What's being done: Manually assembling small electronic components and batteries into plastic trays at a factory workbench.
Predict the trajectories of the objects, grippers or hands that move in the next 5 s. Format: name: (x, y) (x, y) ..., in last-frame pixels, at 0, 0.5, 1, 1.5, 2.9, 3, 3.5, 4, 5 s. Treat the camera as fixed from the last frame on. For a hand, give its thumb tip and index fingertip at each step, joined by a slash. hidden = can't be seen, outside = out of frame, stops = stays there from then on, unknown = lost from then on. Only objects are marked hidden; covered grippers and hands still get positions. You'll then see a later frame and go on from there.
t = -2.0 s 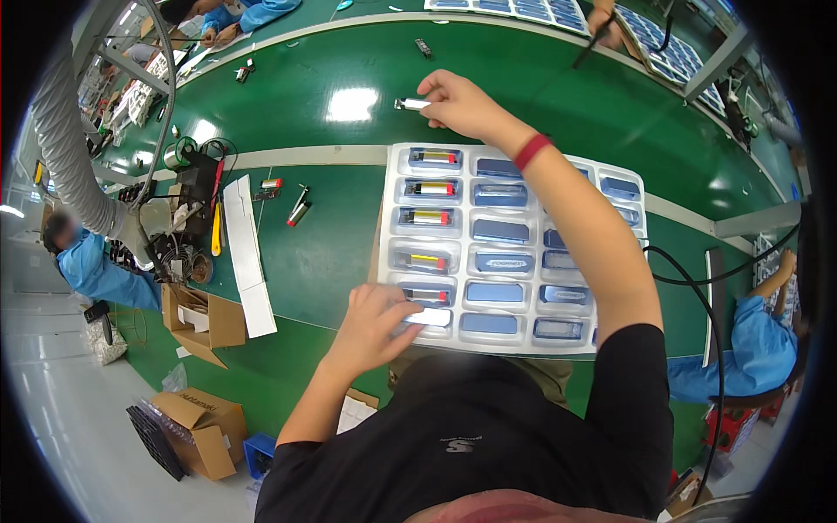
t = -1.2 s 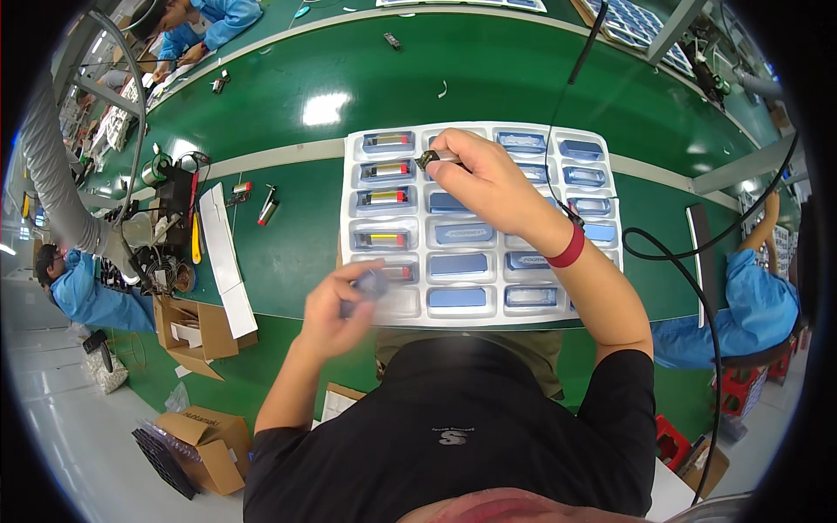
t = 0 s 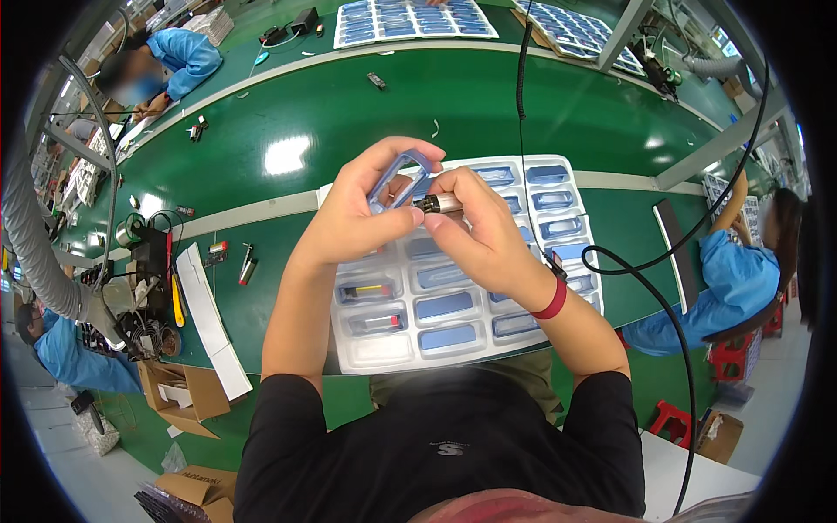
silver battery module with red cap: (441, 203) (437, 214) (440, 215) (462, 226) (457, 171) (458, 168) (455, 167) (455, 165) (399, 299)
blue plastic casing: (399, 180) (400, 183) (404, 185) (419, 192) (453, 169) (452, 168) (452, 165) (450, 159) (475, 188)
left hand: (417, 217)/(432, 154) (407, 218)/(432, 165) (412, 223)/(437, 169) (432, 233)/(458, 162) (415, 158)/(458, 149) (415, 154)/(456, 147) (414, 155)/(455, 144) (439, 172)/(457, 145) (437, 199)/(472, 170)
right hand: (426, 225)/(433, 193) (427, 233)/(434, 207) (433, 233)/(435, 209) (475, 228)/(460, 215) (481, 171)/(484, 156) (482, 169)/(486, 154) (477, 167)/(481, 153) (477, 162)/(483, 142) (506, 198)/(491, 171)

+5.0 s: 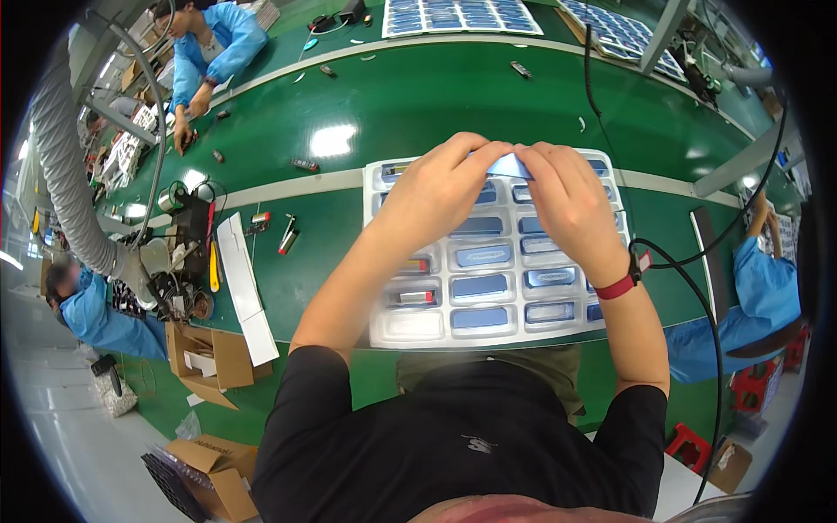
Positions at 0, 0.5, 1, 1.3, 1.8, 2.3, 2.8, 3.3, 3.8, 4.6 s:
silver battery module with red cap: (431, 270) (404, 325) (415, 324) stops
blue plastic casing: (509, 166) (401, 326) (415, 324) stops
yellow-striped battery module with red cap: (306, 165) (306, 165) (321, 158) (511, 163) (512, 152) (521, 146) (515, 135) (483, 135) (481, 139) hidden
blue plastic casing: hidden (462, 167) (462, 167) (464, 168) (467, 168) (470, 168) (470, 137) (487, 137) (485, 142) (487, 152)
left hand: (473, 175)/(506, 148) (308, 149)/(322, 122) (315, 160)/(317, 150) (466, 159)/(477, 154) (487, 176)/(495, 150) (453, 177)/(457, 164) (461, 142)/(474, 139) (455, 140)/(486, 125) (459, 141)/(488, 126) (471, 161)/(485, 137)
right hand: (539, 178)/(524, 150) (431, 326)/(425, 317) (453, 289)/(450, 276) (495, 186)/(493, 150) (527, 162)/(524, 149) (536, 157)/(534, 140) (539, 142)/(542, 130) (511, 137)/(518, 126) (505, 143)/(511, 130) (508, 165)/(499, 144)

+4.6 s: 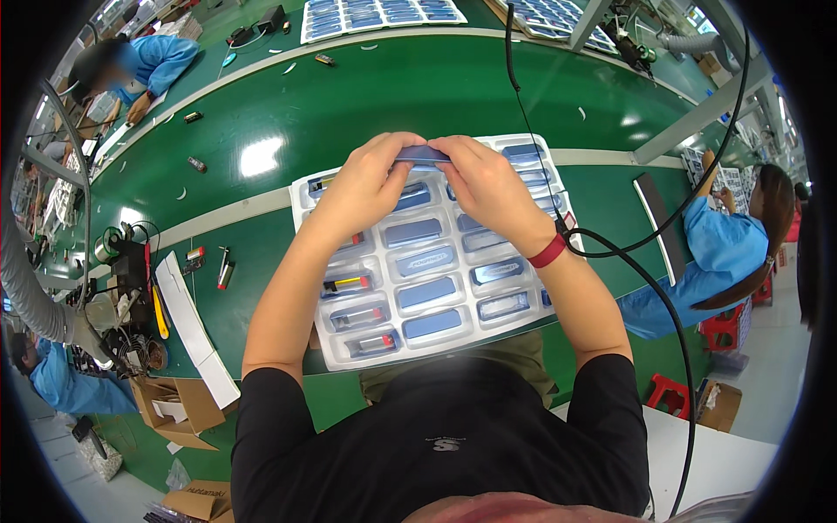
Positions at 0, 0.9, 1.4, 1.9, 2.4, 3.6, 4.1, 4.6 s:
yellow-striped battery module with red cap: hidden hidden (414, 141) (411, 154) (394, 132) (406, 168) stops
blue plastic casing: (422, 154) (412, 136) (415, 139) (418, 151) (394, 132) (405, 170) stops
silver battery module with red cap: (197, 163) (197, 163) (197, 163) (197, 163) (197, 163) (400, 127) (465, 137) (462, 132)
blue plastic casing: (412, 196) (412, 196) (412, 196) (412, 196) (412, 196) (412, 196) (407, 197) (404, 129)
left hand: (407, 165)/(419, 138) (397, 142)/(407, 118) (421, 157)/(412, 105) (426, 171)/(428, 117) (397, 138)/(396, 109) (367, 129)/(380, 116) (390, 208)/(389, 194) (374, 130)/(404, 120)
right hand: (446, 165)/(435, 144) (432, 141)/(426, 118) (438, 150)/(438, 134) (426, 154)/(429, 124) (417, 155)/(418, 127) (409, 143)/(412, 101) (461, 124)/(449, 107) (480, 128)/(472, 105)

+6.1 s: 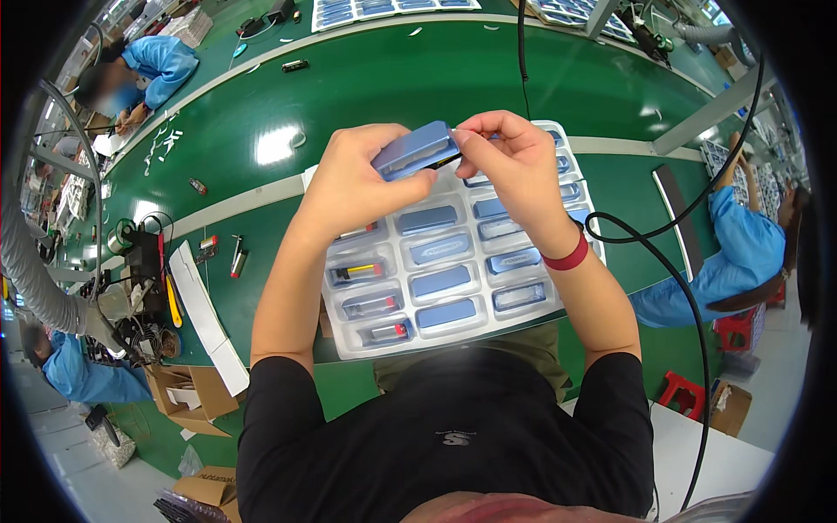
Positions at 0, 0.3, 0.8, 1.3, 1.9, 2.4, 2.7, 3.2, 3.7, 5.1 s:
silver battery module with red cap: (445, 161) (441, 184) (458, 167) (463, 141) (445, 142) (445, 133) (437, 142) (427, 154) (419, 165) (420, 182)
blue plastic casing: (416, 150) (420, 166) (414, 139) (452, 129) (447, 142) (443, 128) (448, 139) (438, 126) (419, 166) (420, 183)
silver battery module with red cap: (197, 186) (197, 186) (197, 186) (197, 186) (197, 186) (197, 186) (197, 186) (197, 186) hidden (374, 133)
left hand: (431, 175)/(415, 157) (420, 194)/(413, 179) (426, 175)/(428, 139) (427, 128)/(455, 118) (416, 115)/(455, 125) (431, 145)/(448, 126) (436, 153)/(449, 121) (427, 140)/(432, 122) (313, 122)/(319, 105) (378, 118)/(389, 108)
right hand: (463, 135)/(459, 130) (457, 149)/(451, 146) (473, 160)/(466, 147) (495, 140)/(493, 118) (481, 139)/(485, 124) (466, 139)/(474, 125) (470, 157)/(470, 133) (457, 131)/(452, 111) (438, 159)/(439, 152) (442, 170)/(441, 160)

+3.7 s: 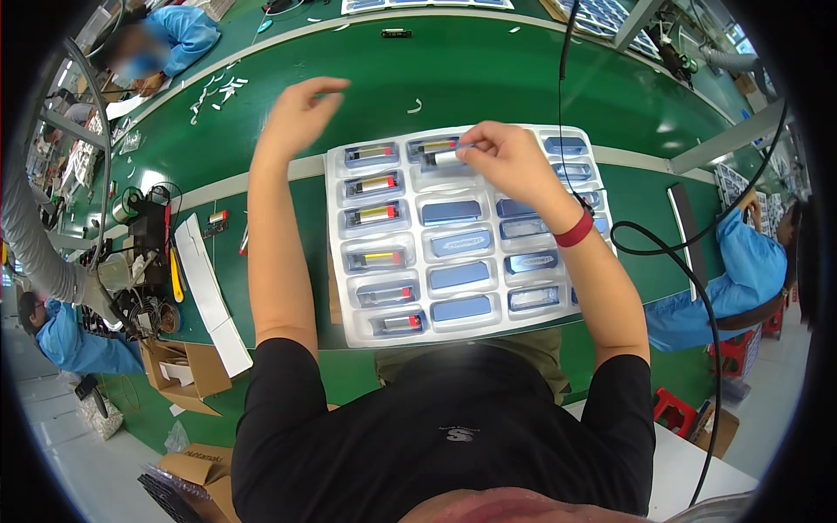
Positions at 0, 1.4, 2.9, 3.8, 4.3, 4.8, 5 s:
silver battery module with red cap: (445, 157) (444, 174) hidden (450, 172) stops
blue plastic casing: (443, 158) (442, 176) hidden (449, 173) stops
silver battery module with red cap: hidden (420, 118) (506, 151) (474, 124) (467, 118) (493, 117) (506, 122)
blue plastic casing: (451, 212) (451, 212) (448, 159) (465, 125) (463, 117) (451, 102) (460, 98)
left hand: (337, 104)/(343, 88) (411, 106)/(422, 97) (447, 171)/(447, 162) (434, 94)/(474, 109) (433, 97)/(470, 102) (446, 126)/(458, 92) (461, 148)/(472, 108)
right hand: (463, 153)/(464, 146) (465, 164)/(465, 155) (527, 147)/(517, 130) (497, 123)/(502, 107) (488, 126)/(496, 110) (509, 124)/(509, 106) (526, 125)/(522, 106)

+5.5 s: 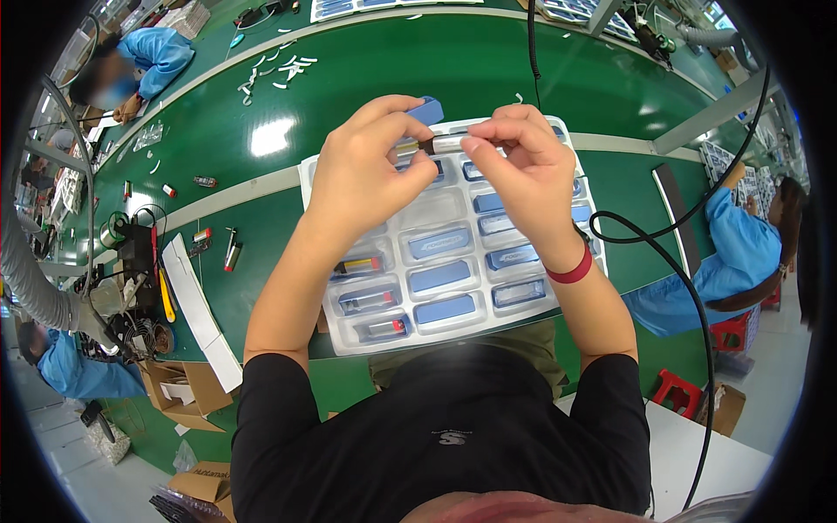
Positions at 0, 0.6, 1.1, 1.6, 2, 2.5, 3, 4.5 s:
silver battery module with red cap: (445, 144) (468, 128) (447, 127) (441, 124) (445, 118) hidden hidden (419, 207)
blue plastic casing: (424, 112) (425, 109) (440, 126) (437, 124) (437, 113) (457, 130) (416, 104) (418, 208)
left hand: (422, 154)/(423, 134) (399, 122)/(427, 93) (404, 121)/(443, 107) unknown
right hand: (472, 142)/(473, 128) (500, 132)/(502, 114) (476, 131)/(478, 114) (468, 127)/(469, 111) (466, 114)/(474, 85) (480, 140)/(467, 115) (442, 113)/(436, 87) (440, 193)/(443, 192)

